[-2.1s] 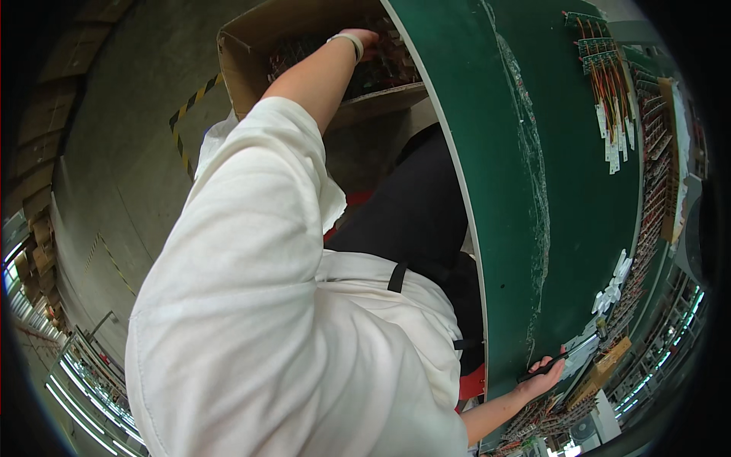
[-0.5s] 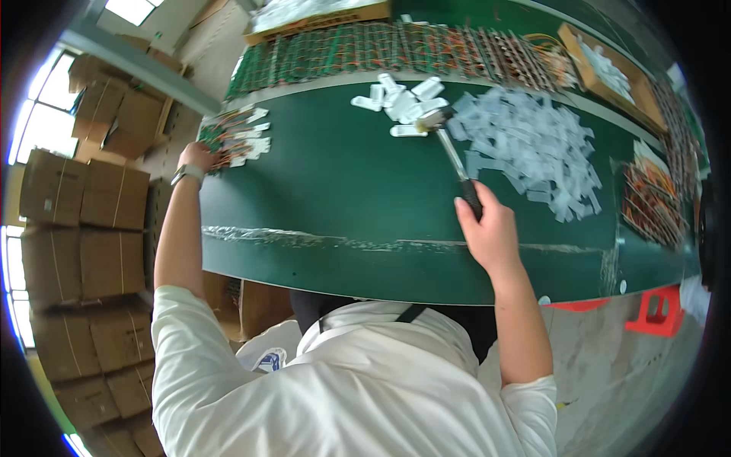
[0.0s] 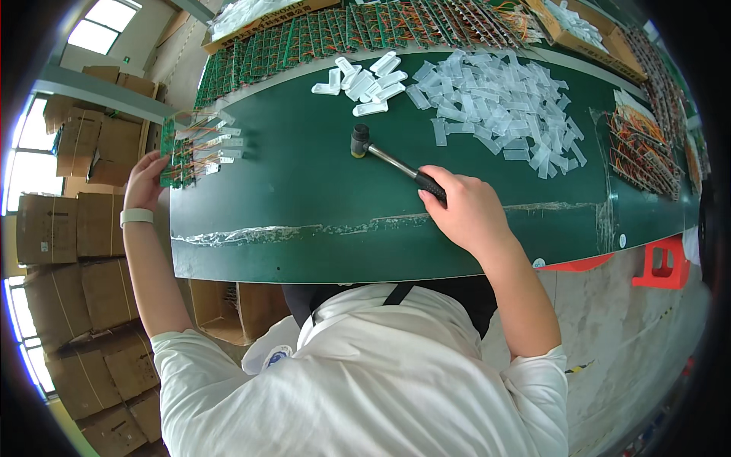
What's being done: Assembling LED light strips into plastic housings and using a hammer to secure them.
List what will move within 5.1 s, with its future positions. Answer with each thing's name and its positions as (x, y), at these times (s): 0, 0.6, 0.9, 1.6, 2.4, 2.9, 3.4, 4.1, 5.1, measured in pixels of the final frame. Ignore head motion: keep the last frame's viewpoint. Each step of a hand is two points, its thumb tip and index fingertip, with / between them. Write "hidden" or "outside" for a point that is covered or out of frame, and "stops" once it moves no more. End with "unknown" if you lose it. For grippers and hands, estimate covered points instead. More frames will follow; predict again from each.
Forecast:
mallet with black handle: (407, 170) (439, 168) stops
green circuit board with four wired LED strips: (194, 151) (281, 187) (277, 193) stops
white plastic housing: (370, 109) (370, 109) (369, 108) (300, 62) (273, 56) (301, 69) (285, 98) (315, 165) (371, 195)
left hand: (163, 157)/(167, 152) (266, 209)/(255, 199) (264, 231)/(240, 212) (271, 238)/(250, 225) (272, 237)/(252, 224) (271, 238)/(250, 225) (272, 238)/(253, 225) (286, 210)/(293, 173) (307, 217)/(298, 205)
right hand: (423, 191)/(424, 175) (479, 200)/(480, 190) (382, 121)/(382, 106) (301, 53)/(305, 50) (270, 66)/(272, 49) (294, 89)/(295, 67) (285, 80)/(270, 94) (309, 159)/(308, 150) (368, 190)/(367, 183)

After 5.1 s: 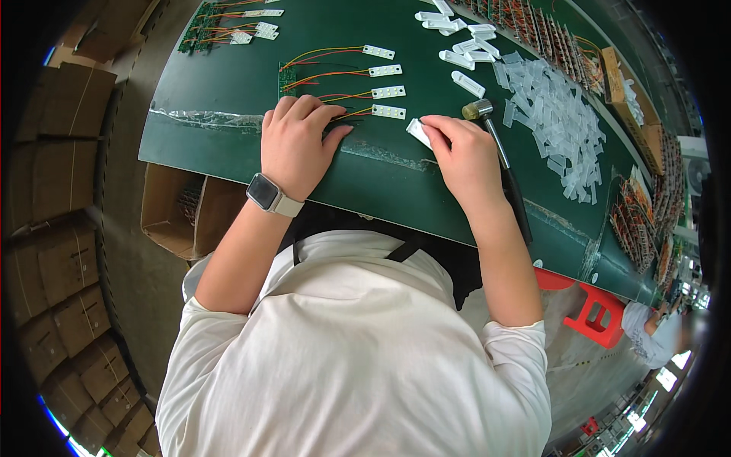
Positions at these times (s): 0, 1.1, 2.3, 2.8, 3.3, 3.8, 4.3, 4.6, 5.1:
green circuit board with four wired LED strips: (326, 86) (357, 71) (369, 80) (366, 78) (365, 77) (366, 74) (366, 64) (364, 63) (363, 71)
white plastic housing: (423, 134) (413, 118) (412, 133) (411, 136) (408, 134) stops
left hand: (342, 127)/(338, 111) (355, 102)/(352, 99) (385, 129)/(378, 124) (394, 129)/(382, 123) (392, 127)/(382, 122) (383, 128)/(376, 123) (389, 111)/(392, 107) (384, 117)/(394, 111) (382, 125)/(388, 118)
right hand: (425, 127)/(424, 121) (416, 130)/(411, 110) (413, 144)/(411, 106) (412, 145)/(412, 126) stops

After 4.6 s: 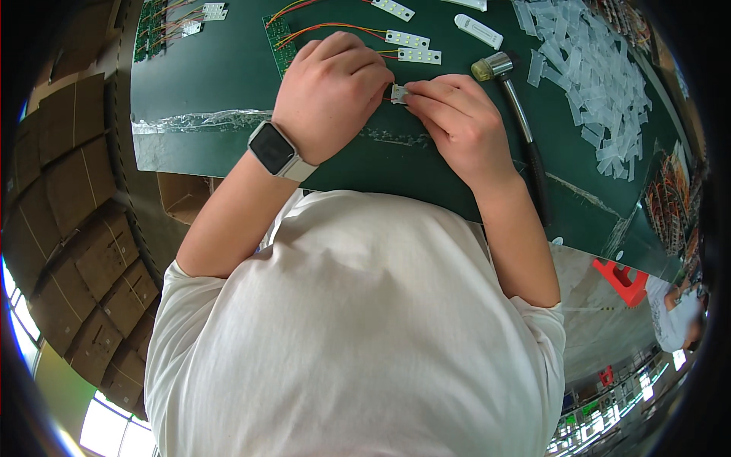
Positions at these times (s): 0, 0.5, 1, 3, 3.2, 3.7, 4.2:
left hand: (375, 81)/(385, 75) (373, 92)/(379, 83) (374, 106)/(382, 85) (385, 105)/(395, 76) (383, 104)/(392, 78) (385, 104)/(386, 72) (374, 106)/(377, 75)
right hand: (419, 110)/(411, 98) (416, 108)/(411, 95) (418, 109)/(411, 95) (418, 109)/(410, 96) (416, 110)/(411, 95) (417, 107)/(410, 94) (506, 80)/(516, 70)

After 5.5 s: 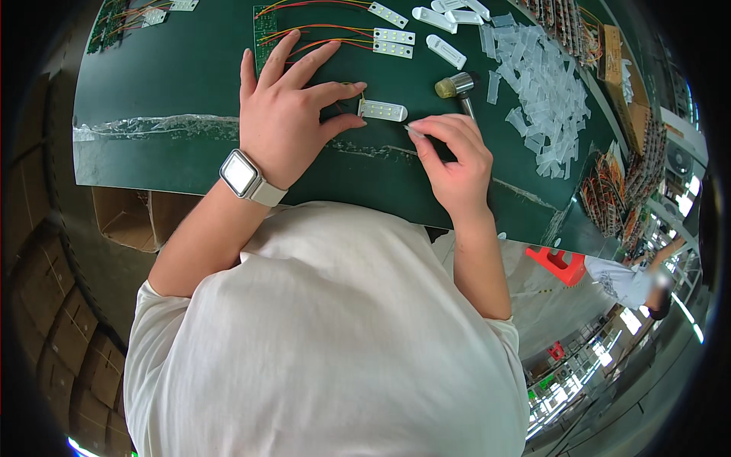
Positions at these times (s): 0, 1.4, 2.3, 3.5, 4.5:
mallet with black handle: (469, 112) (469, 112) (477, 165) (451, 178) (499, 176)
green circuit board with four wired LED strips: (311, 37) (311, 37) (311, 37) (311, 37) (312, 52)
translucent plastic cover: (413, 133) (379, 107) (384, 108) (384, 108) (394, 110)
left hand: (350, 120)/(354, 83) (351, 121)/(354, 85) (351, 120)/(356, 85) (356, 121)/(359, 86) (363, 164)/(390, 102)
right hand: (413, 133)/(417, 118) (378, 117)/(380, 101) (456, 178)/(470, 179) (437, 184)/(436, 158) (512, 176)/(525, 164)

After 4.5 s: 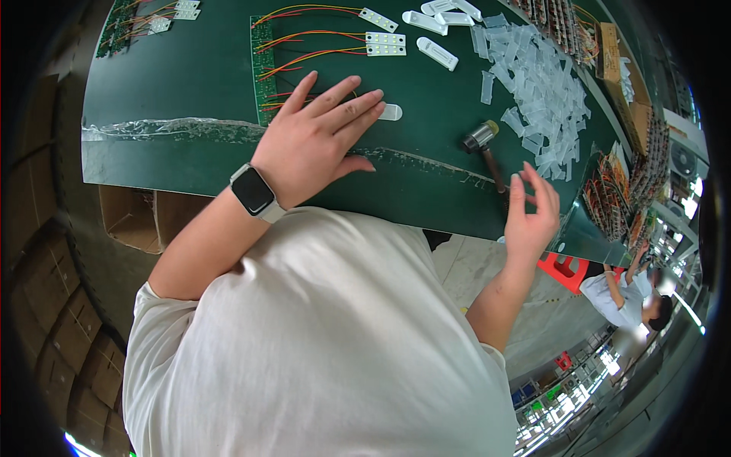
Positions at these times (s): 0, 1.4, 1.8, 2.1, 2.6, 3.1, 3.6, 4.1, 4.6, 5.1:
white plastic housing: (388, 112) (359, 138) stops
white plastic housing: (437, 53) (439, 49) (439, 62) (423, 75) (360, 98) (391, 88) (391, 88) (391, 88) (383, 95) (366, 95)
translucent plastic cover: (388, 112) (359, 138) stops
left hand: (360, 166)/(384, 105) (306, 72)/(320, 53) (301, 74)/(305, 68) (280, 72)/(285, 64) (289, 93)/(291, 89) (308, 86)/(306, 81) (308, 89)/(307, 85) (307, 85)/(307, 81) (319, 92)/(317, 88) (316, 94)/(316, 89)
right hand: (511, 177)/(524, 164) (426, 55)/(435, 41) (433, 64)/(438, 38) (413, 85)/(417, 66) (370, 109)/(377, 97) (452, 88)/(459, 76) (548, 389)/outside unknown

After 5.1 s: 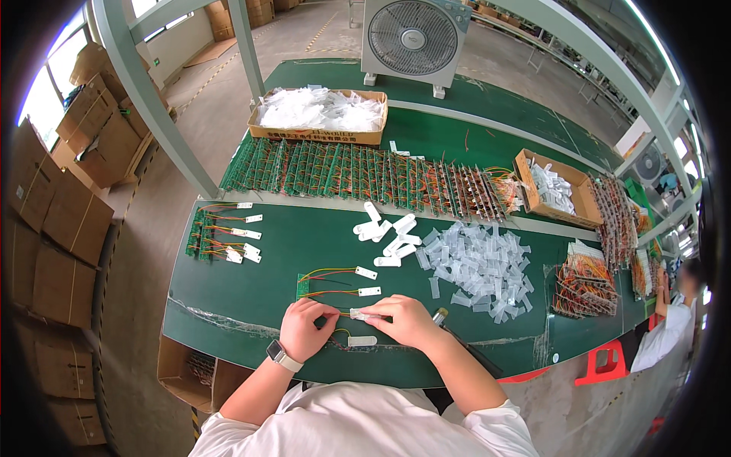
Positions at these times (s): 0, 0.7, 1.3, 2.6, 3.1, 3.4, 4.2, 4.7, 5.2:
green circuit board with four wired LED strips: (327, 299) (326, 301) (327, 292) (326, 294) (325, 294) (324, 294) (330, 292) (330, 290) (339, 287)
left hand: (334, 317)/(334, 314) (342, 322)/(342, 319) (325, 304)/(335, 292) (337, 313)/(339, 311) (341, 316)/(342, 314) (339, 314)/(334, 312) (343, 316)/(345, 303) (347, 321)/(353, 303) (349, 322)/(353, 302)
right hand: (367, 321)/(362, 312) (363, 321)/(362, 306) (373, 315)/(372, 293) (371, 316)/(361, 308) (370, 320)/(361, 313) stops

